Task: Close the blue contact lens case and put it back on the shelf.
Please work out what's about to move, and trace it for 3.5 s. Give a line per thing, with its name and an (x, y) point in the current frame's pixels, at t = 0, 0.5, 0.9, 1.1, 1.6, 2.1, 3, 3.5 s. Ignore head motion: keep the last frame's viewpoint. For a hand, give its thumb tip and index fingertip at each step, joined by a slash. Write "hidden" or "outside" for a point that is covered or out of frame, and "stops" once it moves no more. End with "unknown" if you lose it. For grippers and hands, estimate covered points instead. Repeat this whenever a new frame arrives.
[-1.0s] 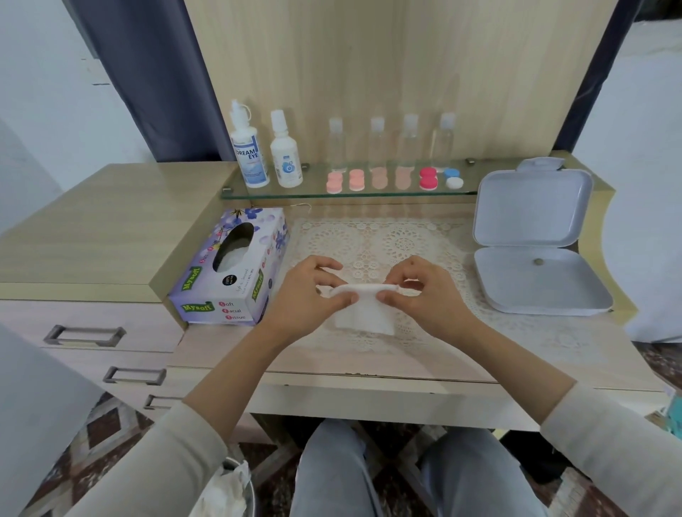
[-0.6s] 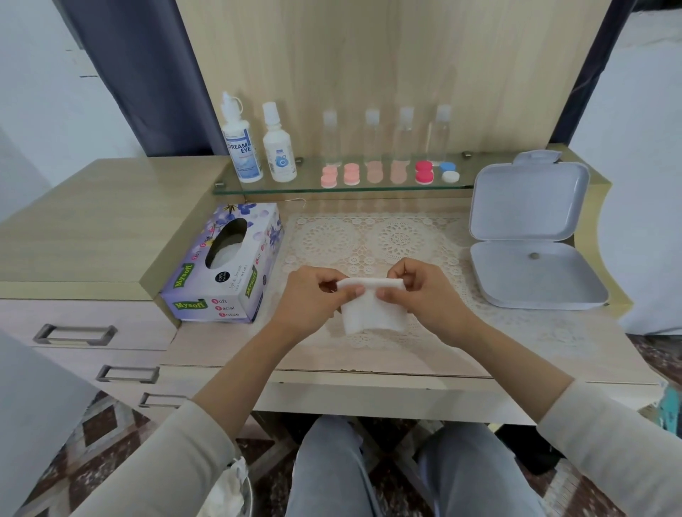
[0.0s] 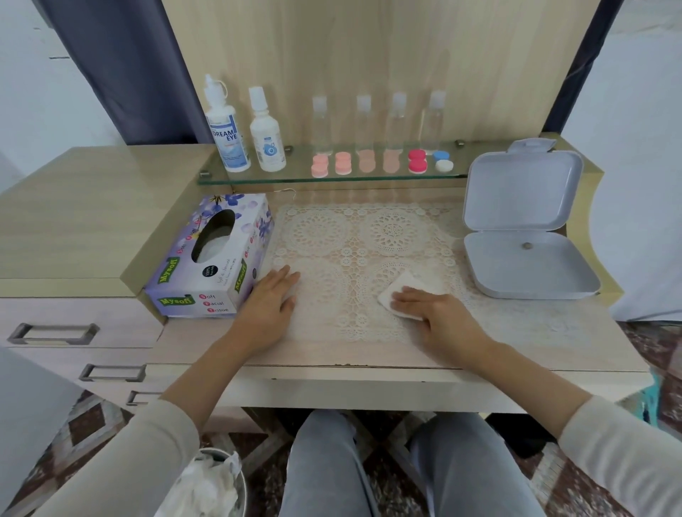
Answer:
white folded tissue: (403, 295) (386, 271) (314, 303) (336, 320) (412, 266) (308, 289) (348, 279) (383, 329)
right hand: (404, 318)/(389, 308) (388, 289)/(373, 254) (320, 324)/(295, 292) (349, 341)/(319, 309) (415, 280)/(403, 249) (308, 306)/(289, 278) (341, 298)/(335, 268) (397, 319)/(384, 319)

